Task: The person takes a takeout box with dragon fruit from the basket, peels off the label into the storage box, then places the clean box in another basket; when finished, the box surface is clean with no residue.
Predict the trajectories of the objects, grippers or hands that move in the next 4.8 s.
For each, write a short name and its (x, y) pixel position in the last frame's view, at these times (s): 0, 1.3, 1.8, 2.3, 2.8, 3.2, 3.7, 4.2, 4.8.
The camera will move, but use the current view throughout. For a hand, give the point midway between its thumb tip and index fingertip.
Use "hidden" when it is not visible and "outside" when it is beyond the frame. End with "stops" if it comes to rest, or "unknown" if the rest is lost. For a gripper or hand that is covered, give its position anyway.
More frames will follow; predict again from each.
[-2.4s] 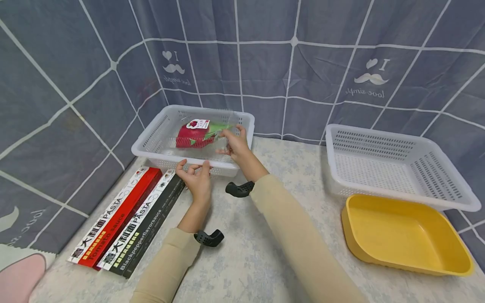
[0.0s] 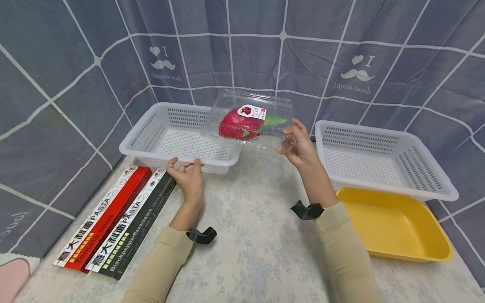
clear plastic takeout box with dragon fruit: (250, 120) (263, 154) (267, 170) (264, 190) (264, 202) (263, 211) stops
white and red dragon fruit label sticker: (252, 112) (265, 145) (272, 163) (268, 182) (269, 194) (267, 203) stops
left hand: (183, 157) (184, 157) (184, 157) (183, 157) (183, 157) (184, 156) (183, 156) (184, 157) (208, 179)
right hand: (287, 124) (306, 159) (312, 178) (309, 196) (308, 207) (305, 215) stops

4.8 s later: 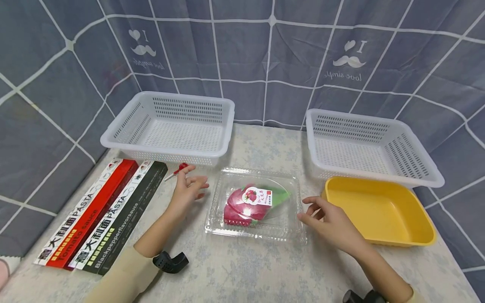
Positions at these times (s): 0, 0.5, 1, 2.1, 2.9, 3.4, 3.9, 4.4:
white and red dragon fruit label sticker: (257, 196) (257, 196) (257, 197) (256, 198) (256, 197) (256, 197) (268, 191) (298, 188)
left hand: (196, 172) (211, 188) (214, 194) stops
right hand: (297, 209) (282, 193) (268, 194) (269, 195) (268, 197) (265, 192) (278, 186) (311, 186)

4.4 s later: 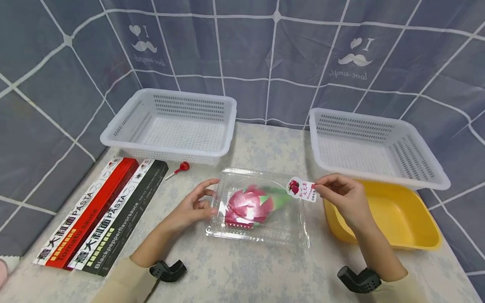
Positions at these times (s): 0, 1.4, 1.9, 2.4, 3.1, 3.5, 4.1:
white and red dragon fruit label sticker: (302, 189) (359, 203) (352, 218) stops
right hand: (314, 188) (373, 200) (360, 210) (361, 218) (363, 215) (390, 208) (408, 192)

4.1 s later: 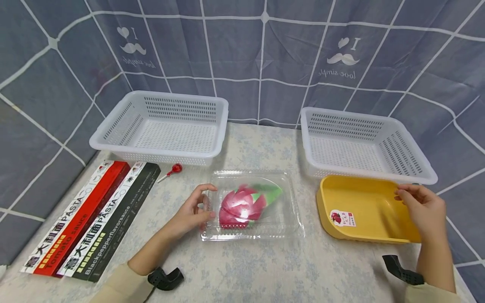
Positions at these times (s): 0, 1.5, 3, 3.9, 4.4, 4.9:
clear plastic takeout box with dragon fruit: (252, 205) (259, 198) (311, 134) (347, 121) (360, 123) (357, 132)
left hand: (213, 203) (222, 190) (269, 118) (304, 104) (317, 110) (326, 117)
right hand: (397, 188) (393, 173) stops

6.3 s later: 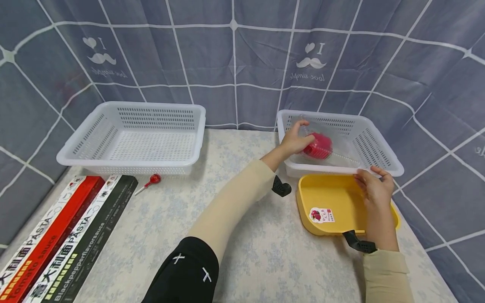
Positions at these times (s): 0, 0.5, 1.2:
left hand: (310, 130) (308, 134) (302, 139)

